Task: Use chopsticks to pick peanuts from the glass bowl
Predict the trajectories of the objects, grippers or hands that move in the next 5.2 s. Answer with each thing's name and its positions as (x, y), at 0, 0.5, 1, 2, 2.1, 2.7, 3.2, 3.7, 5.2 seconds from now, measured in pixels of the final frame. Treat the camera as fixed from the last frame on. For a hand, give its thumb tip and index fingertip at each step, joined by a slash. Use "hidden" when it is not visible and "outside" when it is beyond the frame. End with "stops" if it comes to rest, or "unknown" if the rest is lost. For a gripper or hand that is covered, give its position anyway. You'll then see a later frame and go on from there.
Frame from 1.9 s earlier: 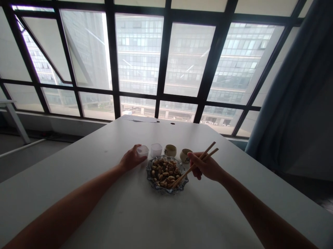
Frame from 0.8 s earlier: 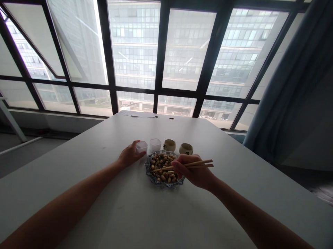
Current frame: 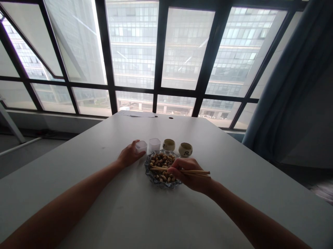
pair of wooden chopsticks: (180, 171) (180, 167) (182, 164) (194, 147) (200, 145) (200, 145) (202, 145) (206, 143) (177, 152)
small translucent plastic cup: (155, 145) (155, 145) (155, 145) (155, 145) (155, 145) (155, 145) (155, 145) (155, 145) (158, 139)
left hand: (144, 152)/(139, 141) (144, 152)/(139, 141) (144, 152)/(139, 141) (144, 152)/(139, 141) (144, 152)/(139, 141) (144, 152)/(139, 141) (144, 152)/(139, 141) (142, 151)/(138, 140) (157, 145)/(161, 133)
right hand: (169, 170)/(175, 176) (170, 162)/(176, 172) (173, 158)/(179, 169) (196, 136)/(195, 146) (201, 133)/(201, 143) (202, 135)/(204, 143) (203, 133)/(204, 143) (208, 132)/(204, 142) (169, 150)/(173, 155)

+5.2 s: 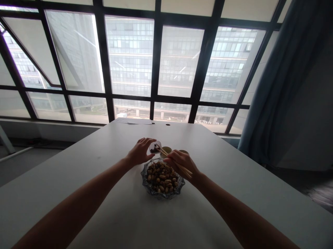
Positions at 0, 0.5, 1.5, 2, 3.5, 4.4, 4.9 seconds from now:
pair of wooden chopsticks: (173, 161) (193, 161) (188, 169) (190, 168) (187, 167) stops
small translucent plastic cup: (155, 147) (152, 149) (150, 154) stops
left hand: (154, 154)/(157, 141) (153, 153)/(152, 143) (141, 158)/(137, 150) stops
right hand: (166, 160)/(170, 164) (187, 151)/(185, 164) (177, 163)/(184, 175) (180, 160)/(186, 173) (176, 166)/(183, 175) (173, 167)/(183, 179) (174, 164)/(182, 176)

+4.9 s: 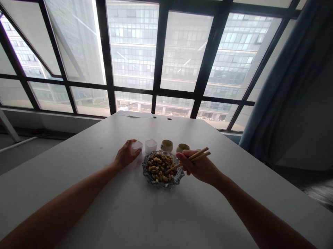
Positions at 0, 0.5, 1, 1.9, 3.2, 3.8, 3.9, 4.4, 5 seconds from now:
pair of wooden chopsticks: (188, 160) (196, 149) (199, 146) (204, 168) (206, 155) (176, 149) (176, 148) (197, 153) (189, 153)
left hand: (139, 149)/(136, 141) (139, 149)/(136, 141) (139, 149)/(136, 141) (139, 149)/(136, 141) (153, 147)/(155, 133) (153, 146)/(156, 131) (153, 146)/(156, 132) (153, 147)/(151, 137) (140, 150)/(139, 141)
right hand: (176, 155)/(182, 167) (194, 136)/(194, 148) (200, 136)/(203, 144) (187, 160)/(197, 172) (193, 147)/(197, 158) (165, 148)/(166, 149) (167, 147)/(168, 149) (189, 140)/(190, 157) (179, 148)/(181, 159)

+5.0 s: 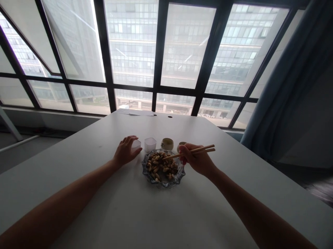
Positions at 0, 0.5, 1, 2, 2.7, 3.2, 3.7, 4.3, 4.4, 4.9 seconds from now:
pair of wooden chopsticks: (189, 152) (183, 162) (189, 157) (185, 161) (195, 146) (196, 146) (198, 156) (202, 144) (202, 144) (192, 155)
left hand: (140, 148)/(138, 139) (139, 147)/(135, 139) (138, 148)/(135, 139) (139, 148)/(135, 139) (138, 148)/(134, 139) (138, 148)/(134, 139) (138, 148)/(134, 139) (149, 144)/(144, 133) (152, 145)/(147, 133) (154, 146)/(151, 133)
right hand: (179, 147)/(181, 158) (172, 157)/(177, 168) (176, 154)/(183, 165) (175, 158)/(181, 168) (194, 133)/(194, 145) (195, 133)/(195, 144) (183, 153)/(188, 163) (200, 133)/(197, 146) (201, 133)/(198, 145) (196, 143)/(194, 155)

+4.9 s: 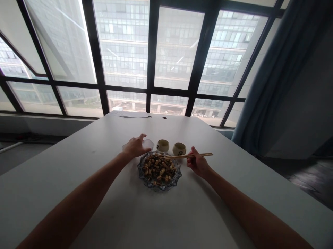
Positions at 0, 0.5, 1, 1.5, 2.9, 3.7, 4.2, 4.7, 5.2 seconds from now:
pair of wooden chopsticks: (188, 156) (187, 159) (189, 151) (167, 151) (194, 150) (192, 149) (194, 143) stops
left hand: (150, 149)/(147, 137) (145, 149)/(152, 138) (146, 151)/(153, 137) (148, 149)/(151, 134) (135, 151)/(130, 144) (135, 152)/(130, 144) (135, 152)/(130, 144) stops
right hand: (191, 145)/(190, 156) (189, 147)/(189, 158) (194, 141)/(188, 151) (159, 148)/(162, 153) (180, 146)/(185, 156) (182, 142)/(186, 153) (191, 131)/(192, 143) (192, 132)/(193, 141) (192, 131)/(191, 143)

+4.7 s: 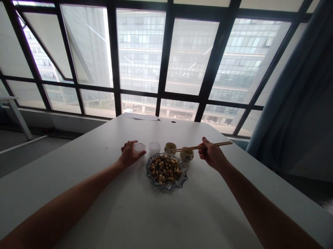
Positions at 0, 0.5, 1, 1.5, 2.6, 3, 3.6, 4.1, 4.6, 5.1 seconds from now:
pair of wooden chopsticks: (201, 147) (204, 146) (199, 152) (200, 147) (193, 152) (191, 160) (192, 158) (191, 159) stops
right hand: (201, 136)/(201, 145) (201, 135)/(198, 146) (189, 145)/(190, 156) (199, 135)/(194, 147) (185, 144)/(186, 155) (180, 153)/(183, 164) (180, 155)/(185, 164) (179, 156)/(184, 165) (179, 156)/(183, 165) (182, 149)/(184, 160)

